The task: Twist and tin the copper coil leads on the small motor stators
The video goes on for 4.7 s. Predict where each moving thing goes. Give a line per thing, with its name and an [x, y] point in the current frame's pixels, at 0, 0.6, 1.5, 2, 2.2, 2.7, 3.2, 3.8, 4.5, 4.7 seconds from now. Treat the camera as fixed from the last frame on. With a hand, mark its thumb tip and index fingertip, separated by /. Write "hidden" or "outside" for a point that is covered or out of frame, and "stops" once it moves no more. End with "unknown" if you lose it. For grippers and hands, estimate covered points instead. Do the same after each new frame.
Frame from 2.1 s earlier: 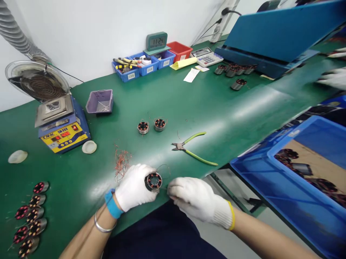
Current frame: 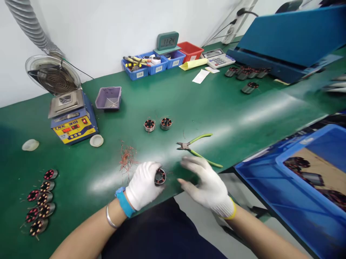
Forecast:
copper-wound motor stator: [159, 176] [158, 177] [157, 178] [157, 178] [156, 178] [157, 179] [157, 178] [157, 181] [162, 190] [161, 185]
left hand: [161, 182]/[160, 168] [158, 182]/[161, 156] [157, 181]/[155, 149] [155, 182]/[157, 152] [155, 182]/[157, 153] [155, 184]/[159, 160] [160, 183]/[157, 173] [161, 184]/[160, 178] [166, 210]/[161, 205] [160, 185]/[163, 184]
right hand: [178, 177]/[176, 168] [183, 182]/[175, 180] [168, 175]/[165, 172] [185, 188]/[177, 183] [178, 183]/[170, 170] [177, 193]/[171, 187] [175, 178]/[165, 167] [172, 178]/[169, 182] [174, 187]/[173, 188] [174, 185]/[175, 188]

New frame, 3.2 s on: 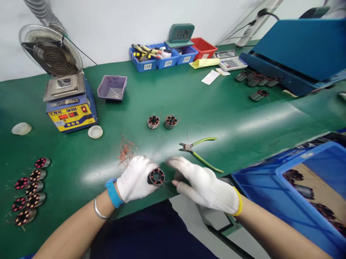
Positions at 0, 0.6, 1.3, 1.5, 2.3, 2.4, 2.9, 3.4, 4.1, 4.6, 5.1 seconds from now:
copper-wound motor stator: [156, 177] [157, 181] [163, 190] [162, 185] [159, 181] [157, 179] [155, 181] [155, 176] [159, 178] stops
left hand: [159, 182]/[157, 172] [163, 185]/[161, 178] [167, 214]/[161, 207] [162, 186]/[164, 185] [161, 184]/[158, 176] [162, 186]/[157, 175] [160, 187]/[154, 176] [160, 183]/[153, 171] [146, 180]/[144, 177] [142, 183]/[143, 181] [131, 179]/[130, 181]
right hand: [177, 179]/[166, 167] [173, 179]/[170, 183] [175, 189]/[174, 190] [176, 187]/[176, 190] [178, 169]/[177, 166] [184, 171]/[181, 160] [185, 169]/[179, 168] [183, 164]/[182, 168] [159, 182]/[153, 169] stops

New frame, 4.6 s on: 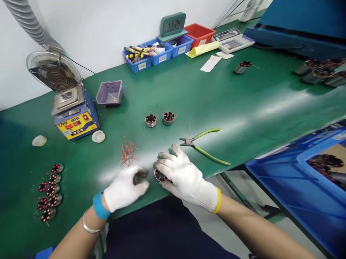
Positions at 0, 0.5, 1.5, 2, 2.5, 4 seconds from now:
copper-wound motor stator: [160, 174] [160, 175] [154, 173] [156, 169] [154, 164] [141, 170]
green-handled cutting pliers: [199, 143] [199, 143] [199, 143] [200, 142] [202, 140] [169, 177]
left hand: [143, 181]/[144, 179] [132, 178]/[132, 180] [157, 174]/[156, 170] [161, 170]/[159, 166] [159, 164]/[156, 162] [145, 168]/[144, 168]
right hand: [161, 178]/[154, 167] [161, 179]/[154, 166] [179, 174]/[174, 171] [203, 158]/[206, 125] [211, 149]/[206, 134] [172, 191]/[166, 184]

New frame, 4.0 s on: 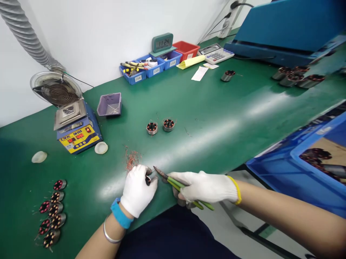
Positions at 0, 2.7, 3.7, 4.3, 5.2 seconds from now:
green-handled cutting pliers: [176, 184] hidden [177, 195] [181, 177] [186, 158]
left hand: [151, 177]/[150, 176] [154, 174]/[155, 178] [154, 176]/[155, 180] [137, 185]/[139, 164] [152, 179]/[154, 179]

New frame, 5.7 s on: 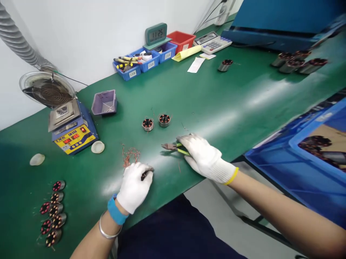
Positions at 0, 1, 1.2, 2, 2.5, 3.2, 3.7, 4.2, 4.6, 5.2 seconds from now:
copper-wound motor stator: [145, 175] [145, 175] [137, 177] [238, 106] hidden hidden hidden hidden hidden hidden
copper-wound motor stator: [164, 120] [164, 120] [164, 120] [164, 120] [164, 120] [160, 166] [156, 173] [154, 169] [152, 174] [152, 177]
green-handled cutting pliers: [181, 149] [172, 182] [173, 168] [177, 164] [177, 164] [177, 164] [184, 155] [186, 152] stops
left hand: [149, 172]/[152, 173] [149, 172]/[151, 173] [143, 173]/[143, 167] [130, 162]/[127, 157] [135, 164]/[132, 159] [160, 177]/[148, 153] [156, 187]/[146, 152] [156, 174]/[151, 147] [149, 188]/[146, 153] [146, 182]/[146, 186]
right hand: [187, 155]/[179, 142] [177, 190]/[163, 177] [176, 174]/[167, 160] [230, 109]/[233, 97] [193, 115]/[199, 100] [162, 166]/[158, 163] [192, 165]/[185, 156] [157, 180]/[154, 184] [172, 174]/[171, 176] [163, 191]/[157, 176]

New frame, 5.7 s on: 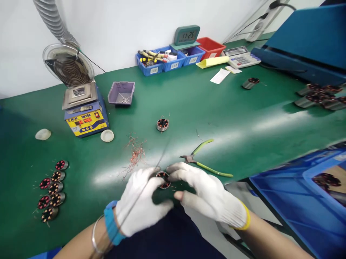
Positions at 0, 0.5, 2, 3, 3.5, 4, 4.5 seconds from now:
copper-wound motor stator: [163, 180] [163, 180] [161, 184] [159, 184] stops
left hand: [161, 196]/[163, 184] [147, 191]/[151, 181] [147, 171]/[148, 169] [161, 188]/[156, 187] stops
right hand: [174, 195]/[168, 182] [170, 192]/[166, 183] [178, 182]/[176, 186] [180, 184]/[176, 179] [172, 197]/[169, 179] [187, 190]/[184, 170] [166, 172]/[158, 157]

